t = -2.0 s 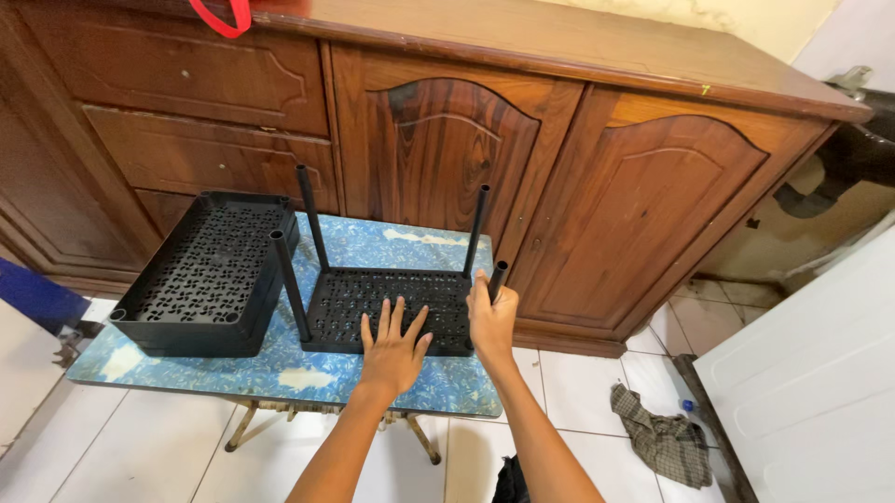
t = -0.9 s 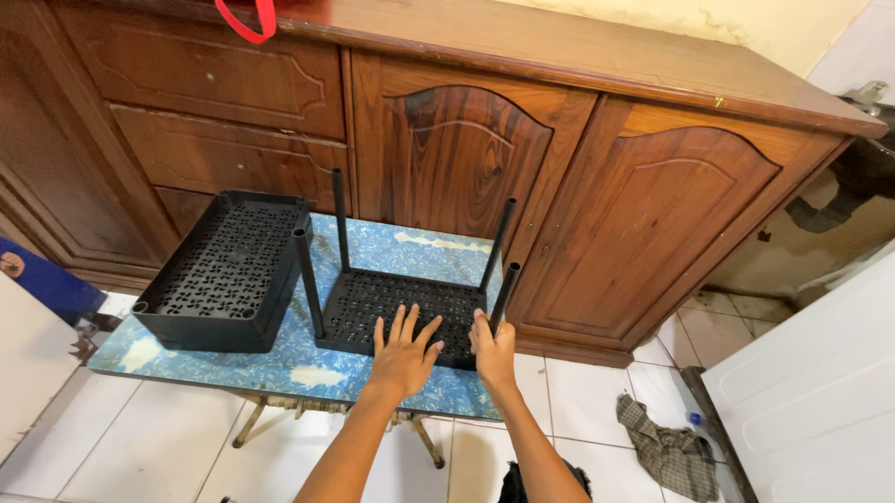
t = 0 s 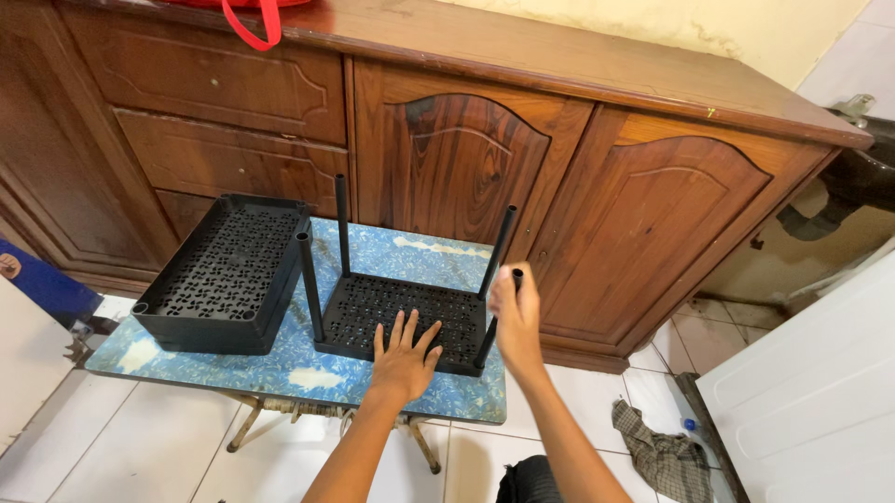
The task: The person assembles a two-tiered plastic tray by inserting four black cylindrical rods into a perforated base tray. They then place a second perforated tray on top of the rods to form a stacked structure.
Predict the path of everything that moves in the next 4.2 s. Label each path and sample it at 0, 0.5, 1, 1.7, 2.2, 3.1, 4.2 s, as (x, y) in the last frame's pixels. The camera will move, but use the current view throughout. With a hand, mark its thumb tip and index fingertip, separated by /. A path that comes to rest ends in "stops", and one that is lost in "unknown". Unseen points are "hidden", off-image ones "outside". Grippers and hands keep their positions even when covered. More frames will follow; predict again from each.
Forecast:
black perforated base tray: (406, 323) (405, 323) (404, 323) (407, 323) (430, 328) (435, 323) (432, 319)
black cylindrical rod: (498, 319) (492, 321) (502, 319) (520, 314) stops
black cylindrical rod: (310, 288) (310, 288) (310, 288) (310, 288) (310, 288) (342, 301) (352, 289)
left hand: (437, 348)/(436, 323) (438, 349)/(436, 323) (438, 349)/(435, 324) (433, 352)/(429, 322) (384, 315)/(409, 297) (350, 249)/(362, 264) (361, 305)/(363, 289)
right hand: (505, 274)/(498, 286) (493, 261)/(506, 291) (476, 285)/(469, 271) (440, 333)/(436, 314) (442, 355)/(437, 329) (408, 359)/(424, 329) (417, 352)/(413, 328)

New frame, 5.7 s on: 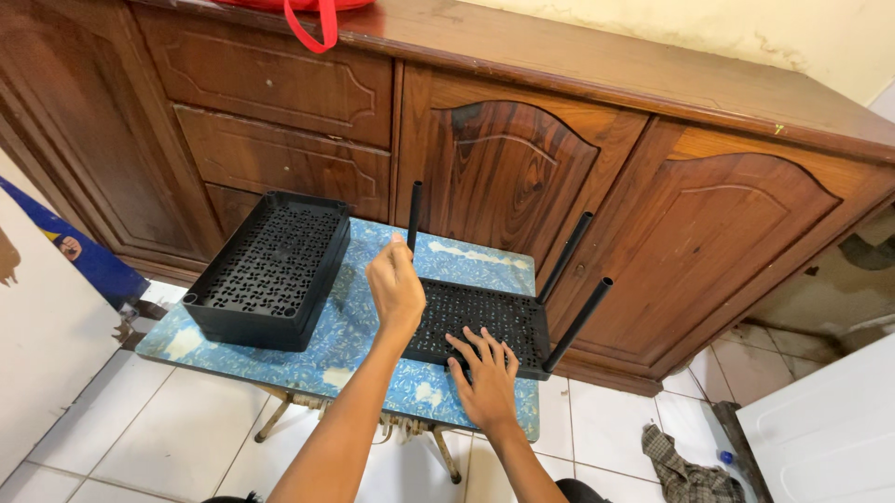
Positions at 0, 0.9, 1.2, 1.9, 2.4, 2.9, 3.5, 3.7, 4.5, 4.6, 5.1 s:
black cylindrical rod: hidden (395, 298) (396, 296) (397, 299) (400, 311) (399, 331) stops
black cylindrical rod: (413, 226) (413, 226) (413, 226) (413, 226) (413, 226) (413, 226) (394, 241) (395, 236) (403, 226) (404, 225) (396, 225)
left hand: (398, 236)/(408, 271) (403, 297)/(400, 292) (405, 296)/(398, 291) (397, 332)/(397, 324) (403, 349)/(400, 343) (383, 356)/(396, 339) (403, 266)/(404, 255) (403, 267)/(402, 258) (407, 239)/(408, 221) (404, 241)/(410, 221) (408, 239)/(404, 228)

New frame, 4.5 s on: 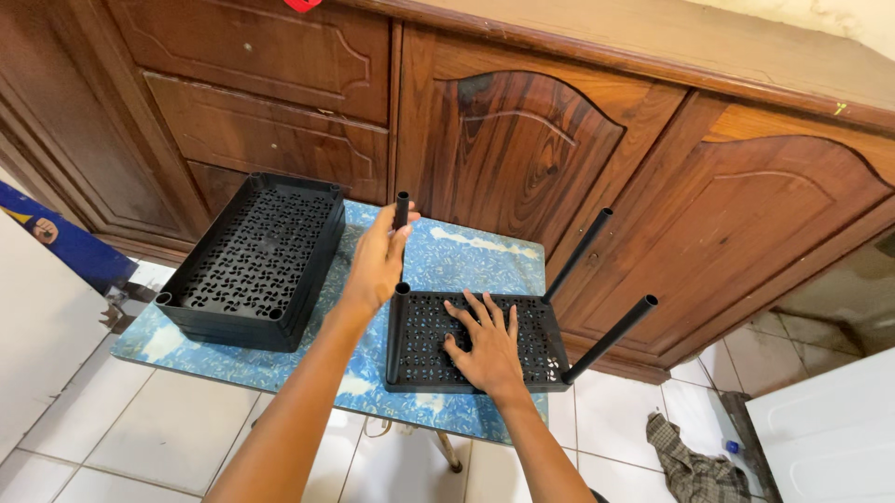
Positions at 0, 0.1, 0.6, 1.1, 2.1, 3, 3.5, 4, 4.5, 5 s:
black perforated base tray: (475, 341) (476, 340) (476, 340) (472, 342) (468, 358) (438, 362) (427, 361) (419, 336) (428, 336) (428, 313)
black cylindrical rod: (608, 340) (608, 340) (608, 340) (608, 340) (608, 340) hidden hidden (377, 331) (362, 320) (362, 320)
black cylindrical rod: (397, 334) (397, 334) (397, 334) (397, 334) (384, 312) (411, 189) stops
black cylindrical rod: (400, 242) (401, 241) (398, 241) (493, 201) stops
black cylindrical rod: (576, 256) (576, 256) (576, 256) (576, 256) (576, 256) (576, 256) (576, 256) (490, 322) (474, 333) (474, 334)
left hand: (407, 227)/(408, 206) (404, 229)/(410, 207) (408, 227)/(404, 215) (394, 282)/(391, 260) (395, 261)/(404, 294) (450, 329)/(460, 276) (494, 355)/(487, 338) (392, 314)/(391, 312) (402, 346)/(405, 334) (441, 365)/(444, 336)
right hand: (448, 341)/(448, 306) (448, 340)/(447, 305) (448, 340)/(448, 306) (450, 335)/(455, 302) (550, 321)/(539, 304) (516, 318)/(494, 298) (479, 311)/(472, 294) (496, 307)/(494, 285) (475, 323)/(474, 300) (478, 322)/(471, 293)

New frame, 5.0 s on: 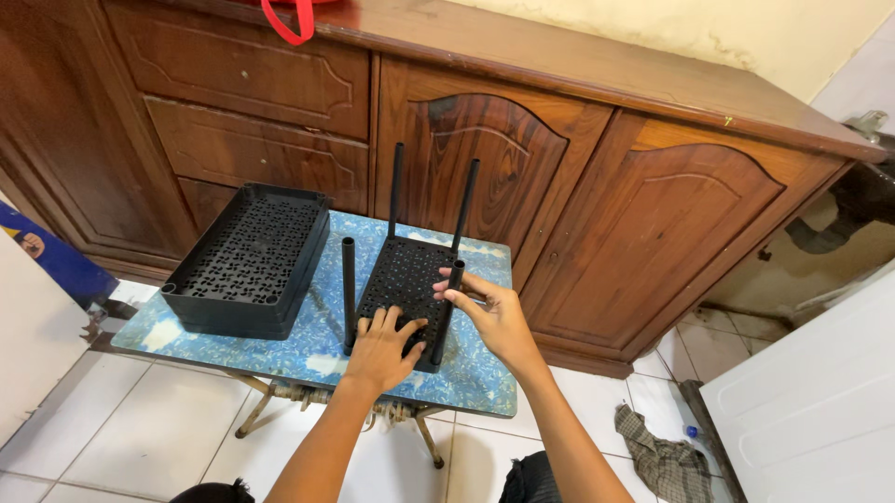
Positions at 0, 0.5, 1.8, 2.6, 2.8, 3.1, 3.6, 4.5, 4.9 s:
right hand: (449, 292)/(443, 272) (443, 282)/(442, 285) (450, 305)/(441, 299) (443, 297)/(440, 317) (442, 301)/(436, 316) (442, 298)/(438, 307) (445, 266)/(454, 297) (432, 309)/(446, 334) (432, 316)/(444, 343)

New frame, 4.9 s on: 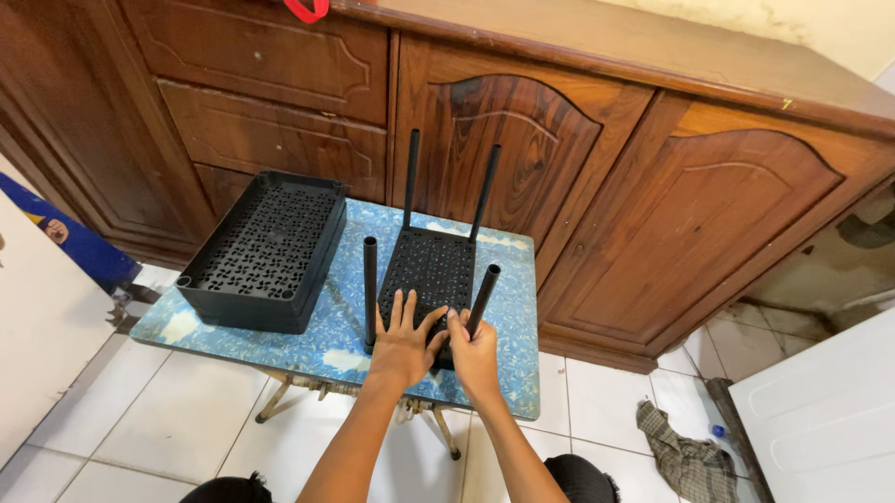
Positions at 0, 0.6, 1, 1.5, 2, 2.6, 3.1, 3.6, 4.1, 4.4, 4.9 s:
right hand: (451, 314)/(463, 343) (459, 309)/(460, 325) (499, 249)/(484, 272) (502, 237)/(499, 278) (470, 290)/(467, 309) (459, 322)/(453, 339) (455, 312)/(459, 344) (458, 317)/(448, 341) (452, 319)/(452, 347) (452, 318)/(448, 343) (471, 267)/(468, 300)

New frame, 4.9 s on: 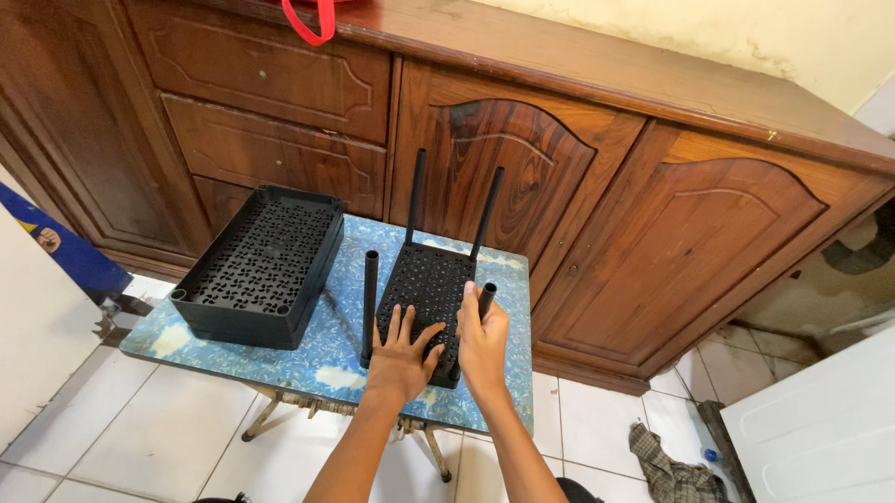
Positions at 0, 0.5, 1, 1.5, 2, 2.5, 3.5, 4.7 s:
right hand: (469, 288)/(466, 321) (462, 289)/(472, 321) (489, 273)/(478, 309) (489, 269)/(489, 304) (493, 283)/(472, 314) (496, 279)/(477, 314) (459, 322)/(452, 339) (449, 340)/(455, 368)

